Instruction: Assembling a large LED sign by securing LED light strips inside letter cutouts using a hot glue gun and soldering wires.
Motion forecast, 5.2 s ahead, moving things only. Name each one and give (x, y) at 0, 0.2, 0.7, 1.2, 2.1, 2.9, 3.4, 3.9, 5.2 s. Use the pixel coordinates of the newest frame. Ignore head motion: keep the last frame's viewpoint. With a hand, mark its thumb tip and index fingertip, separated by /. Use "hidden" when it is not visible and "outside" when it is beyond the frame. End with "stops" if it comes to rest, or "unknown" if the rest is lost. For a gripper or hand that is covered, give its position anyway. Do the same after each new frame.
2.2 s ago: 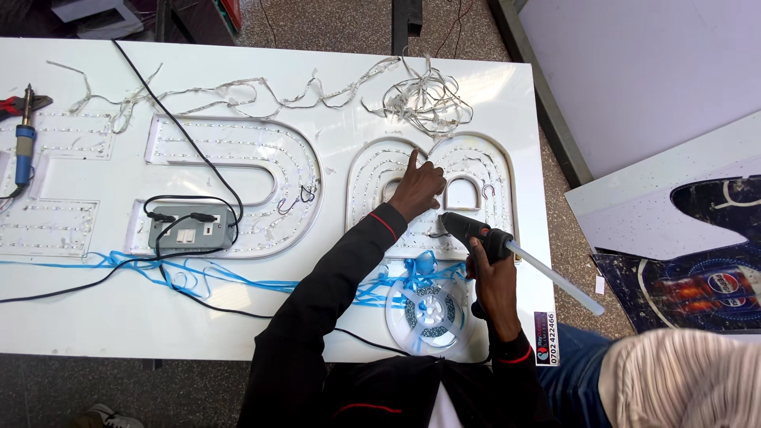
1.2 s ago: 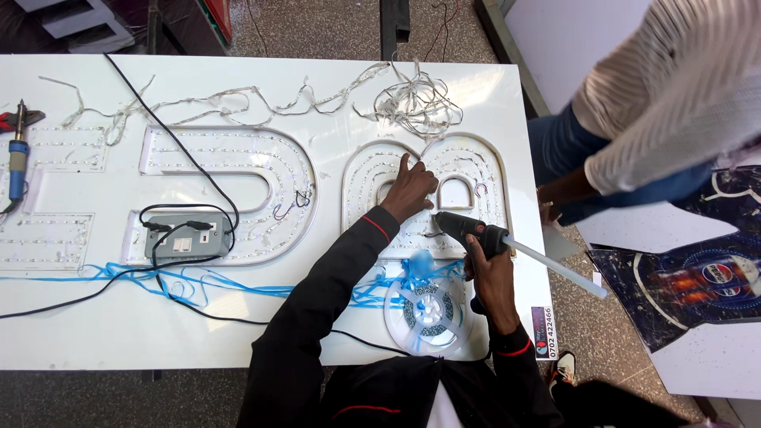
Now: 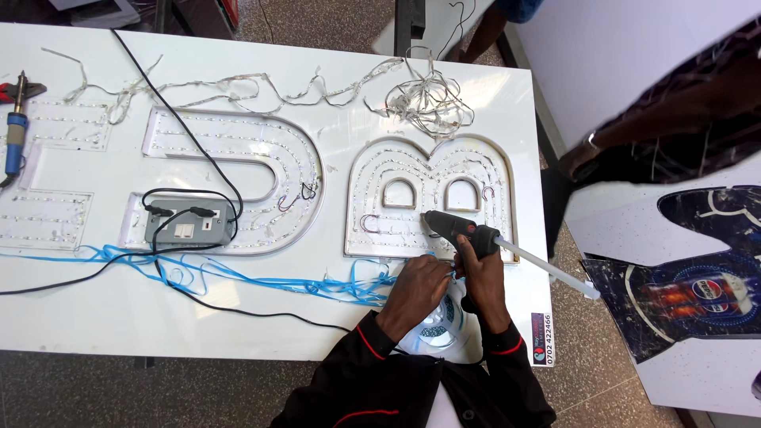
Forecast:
black hot glue gun: (465, 233) (465, 233) (470, 240) (472, 179) (442, 177) (426, 175) (425, 173) (422, 176) (428, 231)
left hand: (453, 279)/(452, 271) (452, 279)/(452, 273) (450, 279)/(449, 266) (457, 291)/(456, 278) (443, 293)/(446, 281) (442, 292)/(445, 282) (439, 293)/(444, 281) (440, 294)/(444, 283) (229, 232)/(222, 230)
right hand: (460, 237)/(458, 236) (463, 238)/(459, 238) (457, 250)/(456, 248) (465, 189)/(463, 183) (433, 180)/(449, 180) (420, 176)/(424, 178) (416, 176)/(433, 176) (413, 179)/(429, 177) (419, 261)/(415, 238)

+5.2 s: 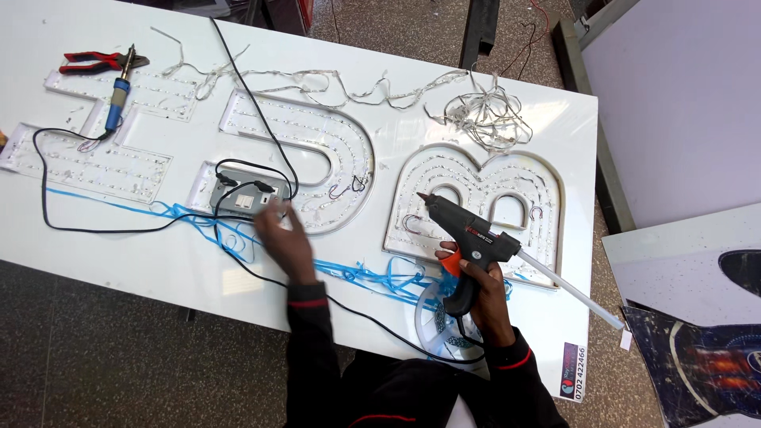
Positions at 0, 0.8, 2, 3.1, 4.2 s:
black hot glue gun: (473, 234) (489, 215) (467, 185) (460, 182) (449, 171)
left hand: (286, 205)/(279, 202) (272, 184)/(259, 181) (443, 223)/(432, 206) (411, 207)/(402, 194) (409, 209)/(401, 195)
right hand: (461, 261)/(459, 239) (477, 241)/(476, 219) (455, 186)/(469, 197) (451, 190)/(460, 194) (444, 175)/(445, 176)

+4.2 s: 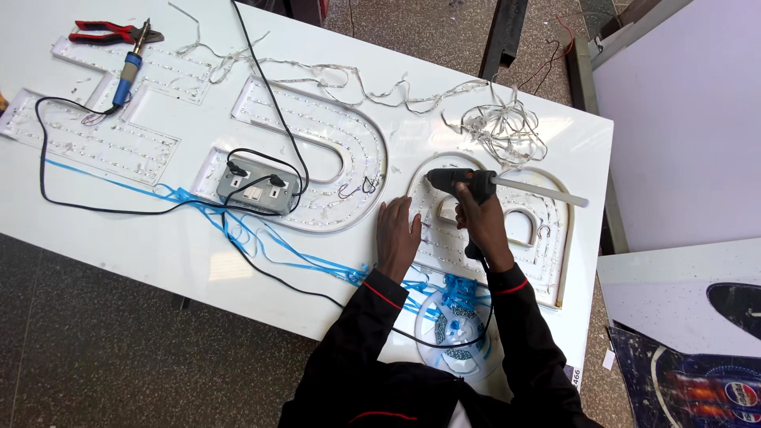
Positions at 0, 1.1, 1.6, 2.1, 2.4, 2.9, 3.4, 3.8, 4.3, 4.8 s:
black hot glue gun: (465, 182) (461, 190) (458, 192) (474, 186) (463, 190) (461, 182) (494, 189) (510, 191) (503, 179) (505, 184)
left hand: (419, 215)/(411, 200) (419, 217)/(411, 200) (419, 217)/(412, 201) (420, 219)/(411, 201) (420, 218)/(411, 202) (421, 221)/(411, 203) (421, 220)/(411, 202) (446, 230)/(443, 211) (458, 243)/(457, 225) (459, 247)/(458, 229)
right hand: (459, 185)/(459, 186) (451, 201)/(448, 213) (445, 207)/(443, 209) (455, 197)/(454, 190) (454, 194)/(455, 192) (450, 185)/(454, 184) (471, 194)/(479, 198) (506, 189)/(501, 193) (494, 176)/(497, 177) (494, 183)/(499, 182)

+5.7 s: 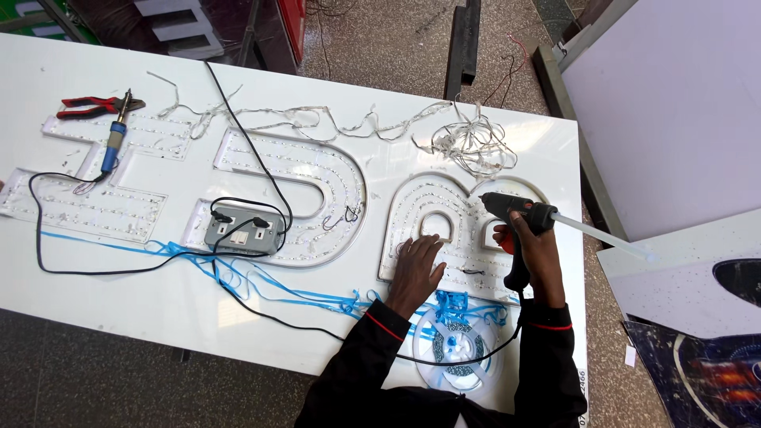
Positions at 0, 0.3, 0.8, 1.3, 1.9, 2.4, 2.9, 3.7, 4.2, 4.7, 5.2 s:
black hot glue gun: (520, 212) (512, 209) (499, 208) (500, 206) (494, 218) (538, 220) (514, 215) (510, 216) (513, 217) (517, 236) (519, 240)
right hand: (513, 211)/(509, 209) (505, 210)/(501, 210) (493, 206)/(490, 211) (491, 204)/(492, 212) (487, 215)/(487, 225) (528, 224)/(527, 220) (513, 213)/(507, 217) (501, 216)/(507, 222) (508, 218)/(508, 220) (515, 235)/(507, 233) (533, 254)/(507, 251)

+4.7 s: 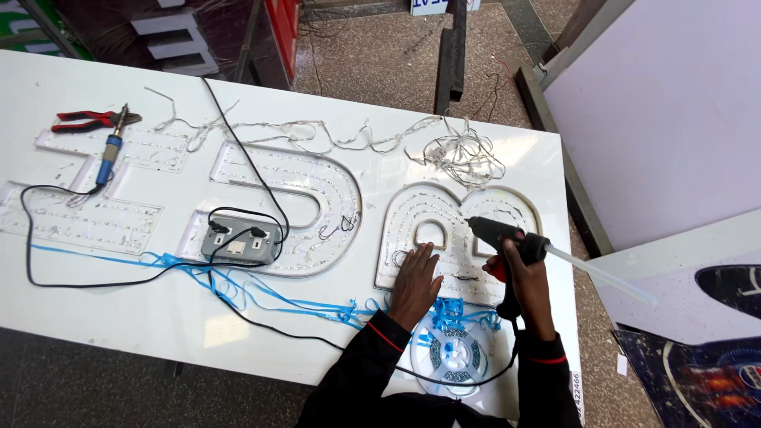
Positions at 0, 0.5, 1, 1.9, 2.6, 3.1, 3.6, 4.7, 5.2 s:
black hot glue gun: (509, 240) (511, 245) (526, 249) (482, 259) (484, 263) (479, 264) (483, 266) (452, 272) (454, 274)
left hand: (442, 277)/(439, 257) (442, 275)/(439, 256) (442, 275)/(437, 257) (443, 275)/(439, 258) (443, 274)/(438, 257) (441, 269)/(438, 253) (262, 229)/(258, 229) (227, 226)/(219, 223) (229, 222)/(220, 223)
right hand: (508, 239)/(500, 238) (525, 258)/(500, 256) (534, 272)/(515, 260) (459, 278)/(471, 270) (464, 272)/(461, 271) (459, 277)/(455, 274) (464, 282)/(458, 278) (436, 292)/(430, 290) (438, 294)/(433, 287)

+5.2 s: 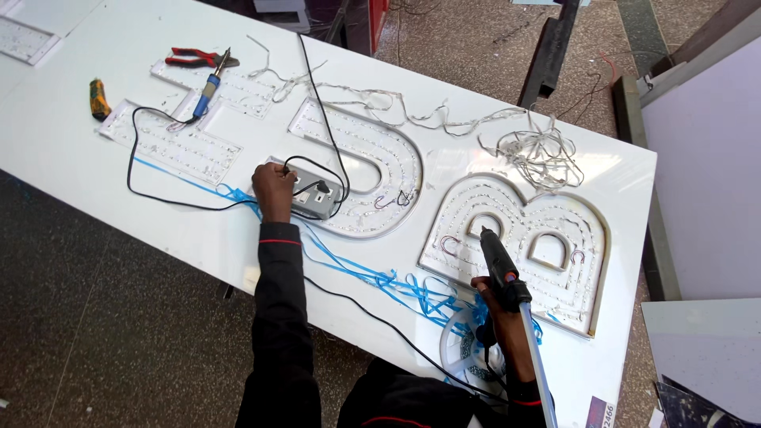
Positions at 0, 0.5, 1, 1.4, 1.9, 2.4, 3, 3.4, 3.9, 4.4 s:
black hot glue gun: (502, 271) (590, 270) (586, 238) (580, 233) (580, 233) (585, 237) (572, 236) (570, 237) (568, 254) (548, 259)
left hand: (297, 174)/(288, 173) (386, 227)/(391, 216) (564, 295)/(564, 274) (553, 300)/(553, 288) (562, 308)/(561, 298) (553, 301)/(554, 293) (550, 299)/(549, 292) (548, 296)/(547, 288) (535, 283)/(538, 281) (532, 269)/(539, 266)
right hand: (480, 287)/(476, 280) (555, 278)/(565, 282) (572, 244)/(567, 244) (574, 226)/(567, 236) (574, 228)/(568, 239) (578, 241)/(575, 238) (557, 231)/(573, 243) (559, 234)/(575, 246) (552, 260)/(560, 260) (533, 270)/(542, 262)

